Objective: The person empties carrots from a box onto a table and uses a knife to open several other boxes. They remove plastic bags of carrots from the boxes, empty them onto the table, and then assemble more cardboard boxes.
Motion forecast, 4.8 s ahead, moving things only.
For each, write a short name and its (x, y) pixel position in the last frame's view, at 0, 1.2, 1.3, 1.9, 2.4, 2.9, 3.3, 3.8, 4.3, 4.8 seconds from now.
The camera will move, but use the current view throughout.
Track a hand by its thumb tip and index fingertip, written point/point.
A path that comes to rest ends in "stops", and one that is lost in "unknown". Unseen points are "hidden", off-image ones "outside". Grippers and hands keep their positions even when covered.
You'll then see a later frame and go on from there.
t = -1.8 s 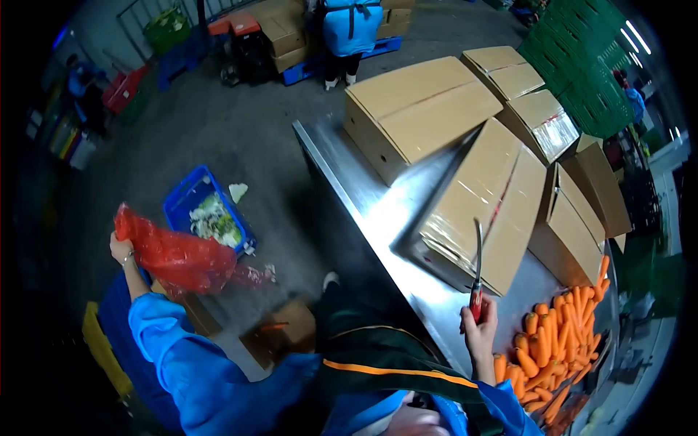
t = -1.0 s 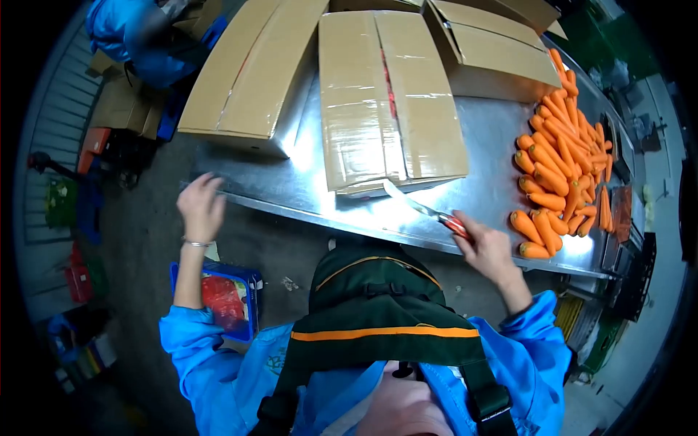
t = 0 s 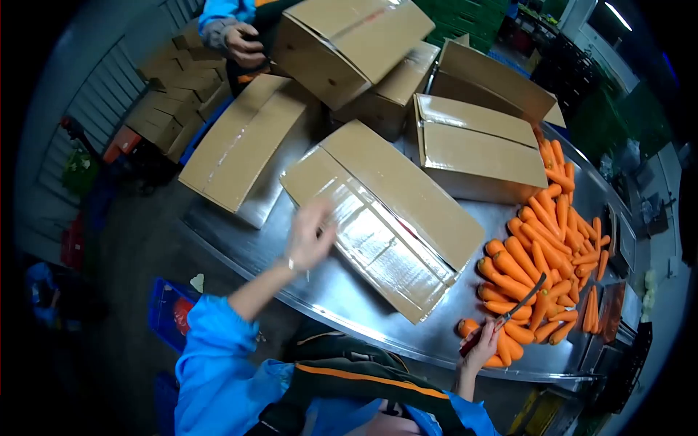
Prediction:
curved knife with red handle: (501, 320) (298, 294) (303, 286) (272, 293) (268, 297) (280, 347) (309, 287) (377, 265) (492, 340) (409, 347)
taped cardboard carrot box: (382, 218) (355, 253) (349, 251) (334, 252) (334, 252) (334, 254) (328, 251) (329, 249) (355, 233) (379, 251)
left hand: (335, 231)/(335, 210) (273, 283)/(282, 265) (269, 285)/(281, 266) (233, 253)/(239, 246) (228, 224)/(234, 219) (280, 233)/(301, 217) (279, 221)/(282, 216) (278, 224)/(282, 216) (311, 141)/(316, 146) (347, 223)/(355, 200)
right hand: (490, 323)/(486, 318) (294, 316)/(307, 300) (295, 311)/(308, 295) (265, 324)/(276, 296) (262, 321)/(275, 294) (269, 366)/(289, 350) (314, 307)/(322, 290) (393, 282)/(395, 264) (483, 358)/(494, 350) (413, 358)/(421, 354)

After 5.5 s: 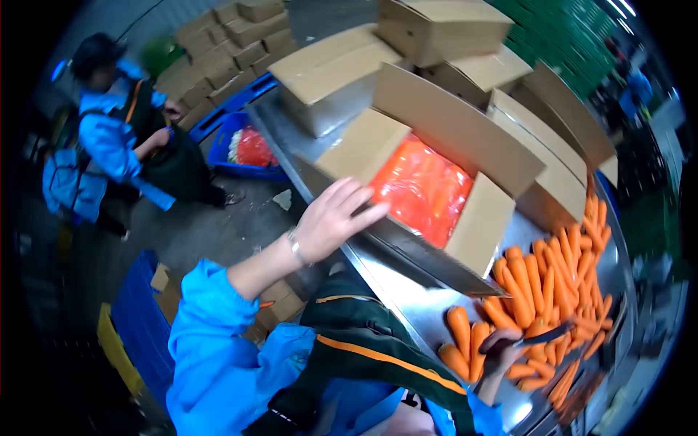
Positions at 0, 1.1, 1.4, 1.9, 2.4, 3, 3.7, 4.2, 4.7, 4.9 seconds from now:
curved knife with red handle: (521, 343) hidden hidden hidden hidden hidden (372, 252) stops
taped cardboard carrot box: (420, 191) (411, 171) (415, 184) (420, 182) (429, 188) (479, 191) (639, 311) (658, 281) (386, 360) (173, 303)
red plastic carrot bag: (423, 190) (423, 190) (423, 190) (423, 190) (403, 188) (416, 191) (549, 335) (563, 321) stops
left hand: (359, 218)/(380, 203) (367, 198)/(370, 184) (298, 114)/(297, 104) (344, 189)/(364, 134) (309, 160)/(310, 150) (379, 138)/(371, 135) unknown
right hand: (508, 338)/(491, 333) (467, 231)/(468, 214) (526, 260)/(535, 254) (482, 275)/(492, 250) (477, 264)/(480, 250) (483, 283)/(484, 268) (503, 305)/(499, 284) (570, 277)/(566, 250) unknown

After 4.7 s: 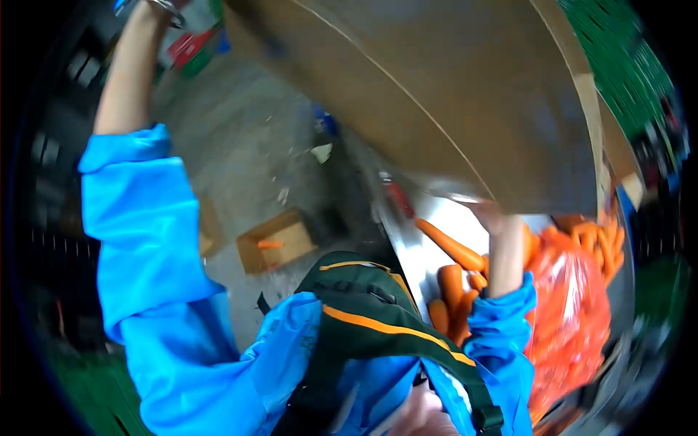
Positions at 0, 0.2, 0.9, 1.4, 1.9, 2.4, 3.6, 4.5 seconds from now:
taped cardboard carrot box: (383, 123) (242, 121) (184, 282) (150, 282) (148, 247) (172, 204) (172, 208) (170, 215)

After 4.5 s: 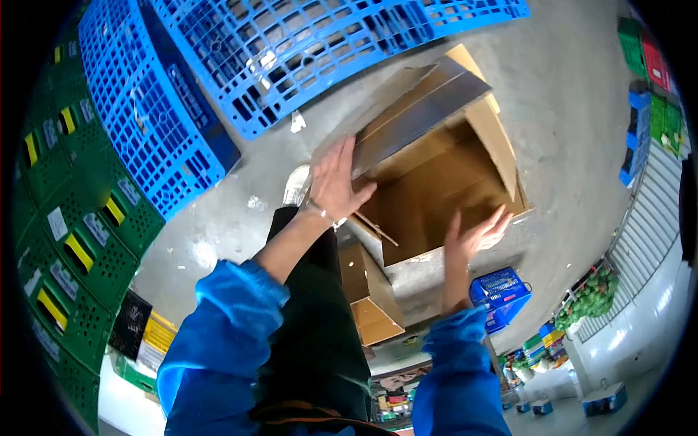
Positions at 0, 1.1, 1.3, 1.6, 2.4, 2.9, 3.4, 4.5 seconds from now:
taped cardboard carrot box: (436, 169) (430, 150) (435, 156) (430, 152) (437, 178) stops
left hand: (362, 175)/(350, 139) (388, 128)/(373, 62) (394, 130)/(383, 79) (402, 130)/(377, 70) (258, 275)/(258, 257) (324, 308)/(330, 298) (335, 382)/(339, 376) outside
right hand: (460, 208)/(498, 201) (517, 132)/(525, 137) (504, 184)/(536, 175) (459, 191)/(496, 194) (298, 372)/(280, 368) (264, 388)/(255, 380) (307, 409)/(303, 405) outside

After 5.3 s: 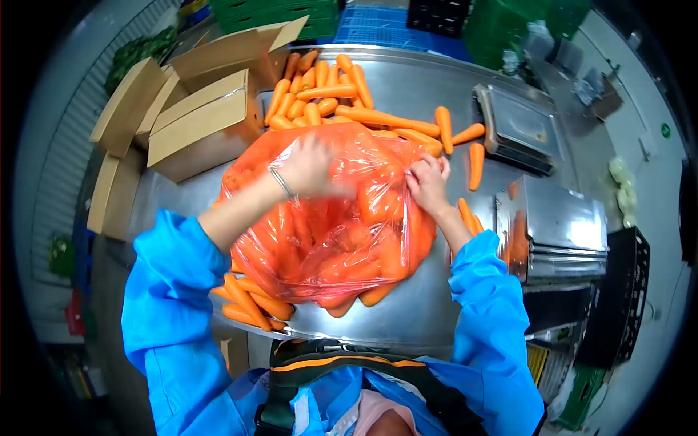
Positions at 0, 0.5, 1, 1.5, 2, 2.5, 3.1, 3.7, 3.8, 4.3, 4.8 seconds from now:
red plastic carrot bag: (327, 213) (371, 162) (386, 130) (353, 89) (168, 143) (176, 354) (174, 377) (182, 363) (181, 362) (163, 349) (163, 349)
long carrot: (200, 269) (200, 269) (200, 269) (200, 269) (200, 269) (200, 269) (200, 269) (200, 269) (200, 269) (207, 267) (230, 179)
thick carrot: hidden hidden hidden hidden hidden hidden hidden hidden hidden (267, 283) (280, 217)
left hand: (337, 186)/(328, 157) outside outside (232, 257)/(231, 254) (122, 299)/(127, 294) (156, 367)/(158, 365) (177, 385)/(175, 383) (181, 371)/(183, 371) (185, 361)/(188, 361) (196, 275)/(195, 261) (177, 216)/(179, 192)
right hand: (407, 177)/(411, 170) (465, 76)/(461, 80) outside outside (299, 111)/(305, 70) (201, 317)/(199, 314) (157, 352)/(157, 350) (158, 343)/(158, 341) (160, 335)/(160, 331) (226, 293)/(223, 281) (245, 248)/(256, 227)

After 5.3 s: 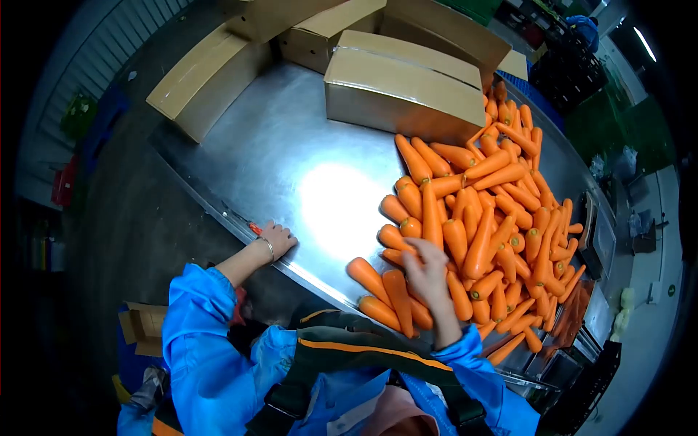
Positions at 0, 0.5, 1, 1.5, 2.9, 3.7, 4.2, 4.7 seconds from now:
curved knife with red handle: (251, 226) (425, 176) (504, 111) (502, 109) (501, 117) (490, 241) (386, 232) (353, 153)
taped cardboard box: (404, 89) (404, 89) (407, 86) (405, 89) (404, 88) (369, 113) (359, 131) (363, 133)
left hand: (283, 246)/(292, 242) (396, 230)/(416, 220) (347, 70)/(328, 54) (351, 56)/(334, 59) (355, 55)/(335, 59) (327, 144)/(327, 150) (310, 175)/(307, 153) (307, 180)/(303, 171)
right hand: (408, 252)/(410, 241) (429, 191)/(414, 187) (506, 120)/(505, 126) (507, 120)/(504, 125) (504, 133)/(500, 134) (485, 265)/(487, 259) (422, 249)/(415, 225) (383, 136)/(371, 126)

